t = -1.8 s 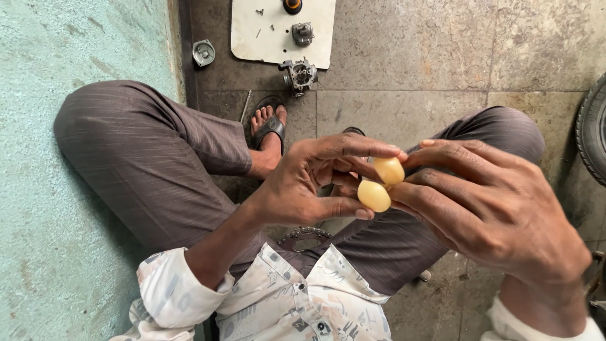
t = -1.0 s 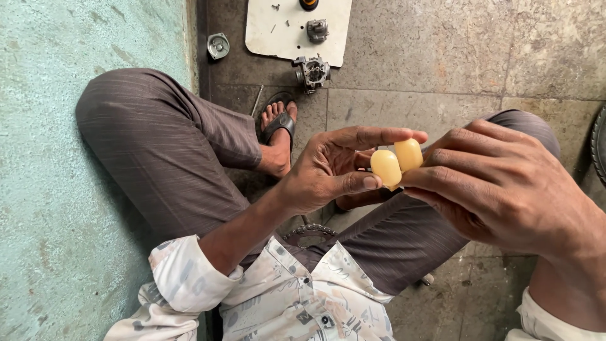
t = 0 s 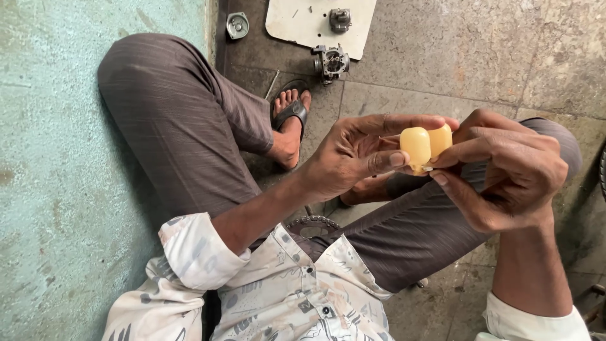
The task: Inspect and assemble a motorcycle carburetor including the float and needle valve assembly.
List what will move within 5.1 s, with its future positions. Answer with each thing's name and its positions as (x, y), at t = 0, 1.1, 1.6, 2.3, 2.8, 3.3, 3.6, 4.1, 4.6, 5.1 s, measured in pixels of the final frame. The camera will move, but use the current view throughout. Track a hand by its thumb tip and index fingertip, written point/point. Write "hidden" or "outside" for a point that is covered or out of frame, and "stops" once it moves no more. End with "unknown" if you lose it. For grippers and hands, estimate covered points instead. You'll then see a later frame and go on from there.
yellow twin carburetor float with needle valve: (424, 149) (428, 140) (416, 131) (432, 126) (475, 97) (485, 82) (513, 72) (535, 91) (528, 154) (508, 183)
grey metal carburetor body: (331, 63) (331, 63) (331, 63) (331, 63) (331, 63) (318, 65) (333, 48) (422, 57) (466, 157) (459, 190)
left hand: (402, 160)/(427, 131) (394, 147)/(421, 137) (393, 125)/(413, 128) (376, 85)/(391, 103) (318, 98)/(302, 49) (312, 101)/(310, 66) (325, 86)/(321, 48) (368, 110)/(375, 49) (401, 179)/(419, 117) (399, 198)/(423, 133)
right hand: (435, 166)/(450, 159) (449, 160)/(456, 134) (424, 147)/(437, 102) (419, 149)/(435, 100) (464, 119)/(486, 64) (471, 102)/(496, 47) (504, 96)/(526, 41) (543, 124)/(534, 50) (539, 193)/(521, 110) (535, 211)/(504, 153)

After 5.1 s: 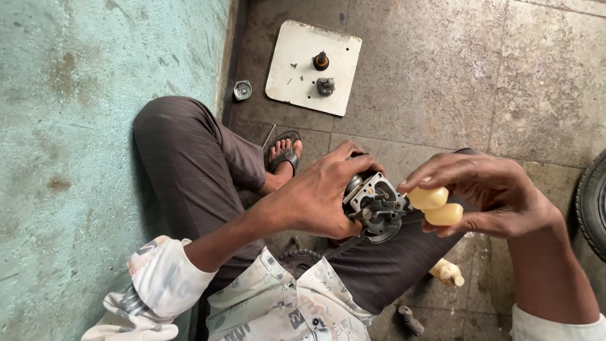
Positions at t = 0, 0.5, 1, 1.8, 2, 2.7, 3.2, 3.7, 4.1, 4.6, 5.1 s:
yellow twin carburetor float with needle valve: (435, 207) (412, 207) (413, 211) (412, 224) (414, 230) (424, 240) (432, 239) (429, 233) (431, 228) (441, 228) (439, 229)
grey metal carburetor body: (375, 204) (367, 205) (363, 208) (354, 221) (355, 224) (361, 228) (364, 223) (368, 222) (374, 221) stops
left hand: (362, 224)/(378, 171) (356, 223)/(373, 171) (359, 223)/(372, 169) (353, 220)/(368, 169) (349, 223)/(368, 169) (357, 224)/(373, 167) (367, 220)/(376, 163) (372, 221)/(383, 162) (383, 225)/(388, 163) stops
right hand: (457, 228)/(427, 183) (424, 235)/(403, 204) (436, 231)/(409, 211) (429, 247)/(407, 229) (430, 253)/(406, 225) (429, 264)/(417, 225) (440, 260)/(430, 222) (441, 256)/(441, 219) (440, 248)/(443, 212) (452, 247)/(456, 210) (442, 248)/(448, 210)

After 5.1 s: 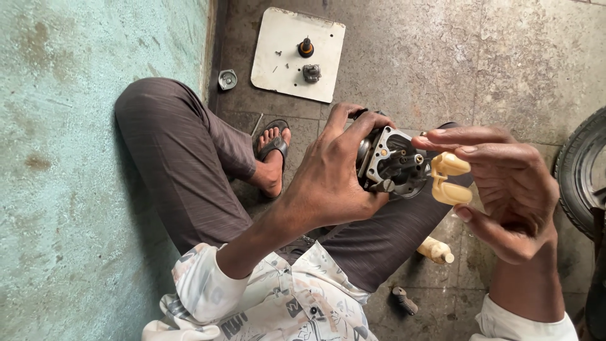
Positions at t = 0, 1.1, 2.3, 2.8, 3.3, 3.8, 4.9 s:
yellow twin carburetor float with needle valve: (451, 178) (476, 167) (422, 157) (416, 158) (416, 169) (406, 181) (410, 203)
grey metal carburetor body: (393, 161) (395, 180) (389, 201) (387, 208) (393, 229) (393, 237) (373, 204)
left hand: (387, 184)/(390, 120) (388, 200)/(385, 144) (395, 222)/(373, 167) (377, 238)/(349, 184) (378, 244)/(354, 199) (398, 262)/(362, 231) (387, 235)/(348, 188)
right hand: (453, 199)/(462, 154) (478, 189)/(498, 149) (432, 174)/(472, 133) (426, 174)/(468, 118) (422, 184)/(470, 126) (413, 199)/(459, 135) (414, 228)/(451, 176)

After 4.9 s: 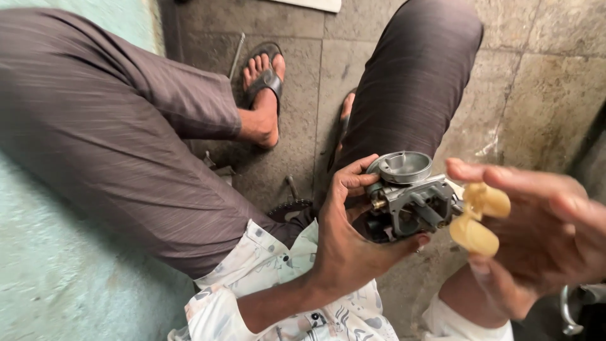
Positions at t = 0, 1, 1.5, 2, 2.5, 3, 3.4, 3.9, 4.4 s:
yellow twin carburetor float with needle valve: (478, 219) (471, 241) (480, 244) (488, 247) (504, 271) (491, 256) (484, 243) (483, 247) (470, 226)
grey metal carburetor body: (409, 198) (416, 178) (425, 178) (434, 181) (433, 181) (433, 181) (437, 186) (433, 185) (431, 182)
left hand: (428, 243)/(374, 173) (439, 225)/(370, 172) (441, 230)/(379, 178) (446, 235)/(385, 182) (444, 227)/(384, 181) (444, 223)/(386, 182) (443, 230)/(387, 184) (440, 225)/(387, 181) (441, 224)/(385, 181)
right hand: (476, 250)/(573, 196) (448, 240)/(493, 220) unknown

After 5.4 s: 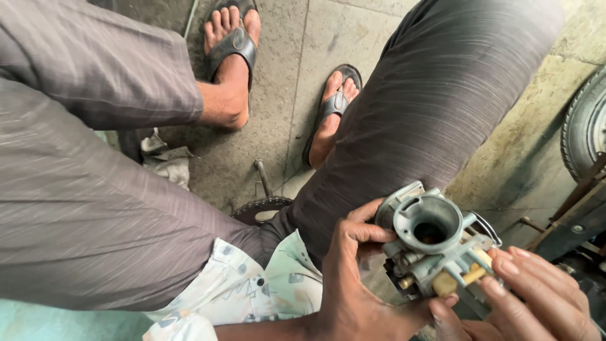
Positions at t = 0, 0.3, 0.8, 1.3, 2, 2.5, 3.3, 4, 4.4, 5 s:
yellow twin carburetor float with needle valve: (462, 274) (471, 271) (463, 279) (448, 283) (407, 280) (387, 275) (369, 269) (370, 265) (373, 259) (375, 257)
grey metal carburetor body: (436, 241) (443, 241) (440, 248) (434, 254) (399, 245) (384, 244) (366, 240) (369, 237) (372, 232) (374, 230)
left hand: (457, 298)/(385, 227) (457, 306)/(391, 217) (448, 319)/(398, 195) (442, 308)/(421, 188) (414, 288)/(421, 202) (388, 285)/(407, 204) (369, 282)/(387, 205) (368, 280)/(390, 207) (375, 276)/(387, 207) (378, 276)/(389, 208)
right hand: (435, 294)/(488, 281) (452, 318)/(561, 263) (426, 295)/(510, 253) (411, 295)/(506, 256) (373, 292)/(461, 256) (397, 303)/(451, 259) (376, 281)/(395, 269) (375, 273)/(387, 261) (376, 268)/(390, 259) (379, 264)/(393, 255)

